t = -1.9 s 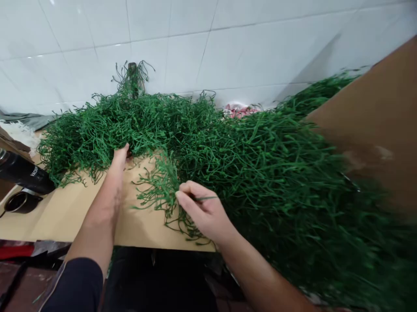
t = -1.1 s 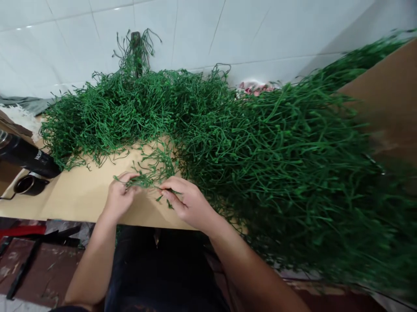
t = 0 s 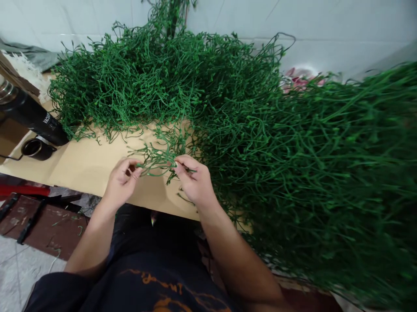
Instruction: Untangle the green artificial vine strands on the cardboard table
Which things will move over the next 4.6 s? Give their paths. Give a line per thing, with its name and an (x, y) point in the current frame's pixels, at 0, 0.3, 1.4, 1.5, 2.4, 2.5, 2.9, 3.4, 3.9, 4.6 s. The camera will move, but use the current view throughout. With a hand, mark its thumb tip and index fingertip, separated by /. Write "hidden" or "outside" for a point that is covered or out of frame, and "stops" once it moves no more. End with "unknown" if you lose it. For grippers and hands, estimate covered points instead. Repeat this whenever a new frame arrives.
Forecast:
small tangled bunch of green vine strands: (156, 161) (156, 161) (185, 149) (186, 145) (184, 146) (187, 144) (183, 147) (187, 147) (195, 144) (195, 140)
left hand: (141, 169)/(141, 165) (145, 161)/(149, 162) (168, 158)/(169, 162) (161, 152)/(163, 150) (175, 137)/(170, 148) (185, 138)/(176, 144) (163, 127)/(158, 134) (184, 129)/(176, 137) (183, 123)/(178, 131) (195, 116)/(185, 125)
right hand: (173, 164)/(169, 168) (173, 166)/(163, 166) (191, 152)/(192, 153) (192, 149)/(195, 153) (183, 161)/(185, 174) (183, 163)/(185, 175) (195, 173)/(203, 188) (315, 127)/(350, 93) (215, 145)/(218, 165) (361, 113)/outside

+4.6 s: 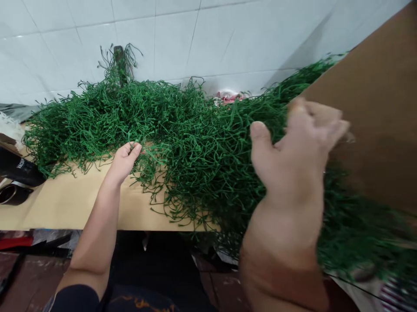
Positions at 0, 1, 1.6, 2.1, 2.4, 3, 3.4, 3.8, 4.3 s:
small tangled bunch of green vine strands: (150, 162) (155, 165) (151, 162) (148, 162) (149, 162) (137, 160) (145, 162) (129, 161) (141, 162)
left hand: (144, 145)/(140, 152) (154, 147)/(156, 150) (139, 141)/(138, 148) (141, 140)/(140, 148) (145, 141)/(145, 148) (124, 135)/(124, 143) (140, 138)/(140, 148) (112, 135)/(114, 140) (139, 128)/(137, 141)
right hand: (234, 130)/(266, 108) (167, 165)/(176, 180) (166, 182)/(174, 197) (200, 140)/(210, 129) (156, 151)/(159, 160) (226, 135)/(233, 135) (152, 149)/(157, 158) (194, 169)/(202, 185) (171, 146)/(178, 128)

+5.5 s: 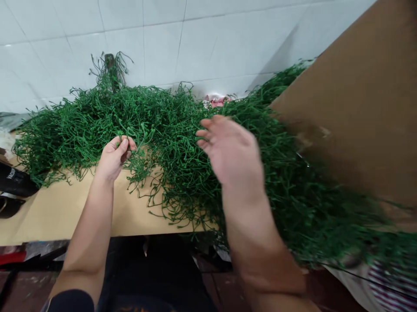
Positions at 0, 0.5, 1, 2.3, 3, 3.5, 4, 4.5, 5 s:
left hand: (131, 137)/(130, 145) (125, 133)/(127, 139) (130, 129)/(134, 136) (130, 144)/(134, 152) (140, 143)/(143, 149) (140, 147)/(142, 149) (131, 140)/(132, 146) (139, 145)/(142, 157) (142, 141)/(139, 154)
right hand: (173, 137)/(172, 126) (150, 146)/(143, 146) (150, 163)/(145, 169) unknown

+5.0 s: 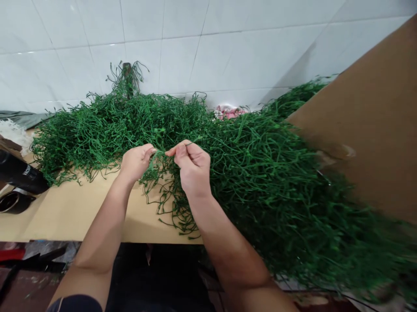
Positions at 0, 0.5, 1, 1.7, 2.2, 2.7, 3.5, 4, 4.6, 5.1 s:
small tangled bunch of green vine strands: (154, 167) (141, 168) (149, 171) (152, 173) (150, 176) (146, 175) (143, 177) (138, 175) (143, 176) (138, 179)
single green vine strand: hidden hidden hidden (164, 140) (203, 117) (267, 91) hidden hidden hidden hidden
left hand: (157, 148)/(153, 160) (141, 143)/(141, 156) (150, 149)/(150, 159) (154, 162)/(157, 168) (152, 172)/(156, 168) (149, 155)/(150, 162) (144, 159)/(138, 170) (128, 161)/(125, 173) (136, 159)/(131, 171) (131, 169)/(128, 182)
right hand: (176, 145)/(169, 158) (280, 110)/(314, 89) (158, 150)/(156, 153) (161, 128)/(163, 139) (216, 102)/(213, 107) (247, 111)/(269, 97) (170, 146)/(181, 156) (219, 110)/(222, 109) (154, 157)/(159, 167) (228, 107)/(227, 116)

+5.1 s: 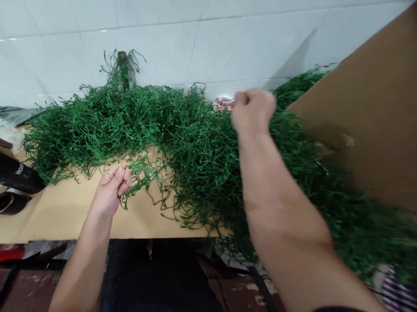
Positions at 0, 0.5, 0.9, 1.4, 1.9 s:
small tangled bunch of green vine strands: (140, 173) (147, 174) (138, 170) (136, 162) (150, 163)
left hand: (132, 163)/(129, 176) (142, 148)/(140, 161) (120, 130)/(121, 141) (105, 122)/(113, 130) (141, 154)/(141, 163)
right hand: (232, 95)/(230, 105) (145, 164)/(142, 154) (147, 170)/(157, 177) (154, 155)/(153, 161) (160, 145)/(158, 147)

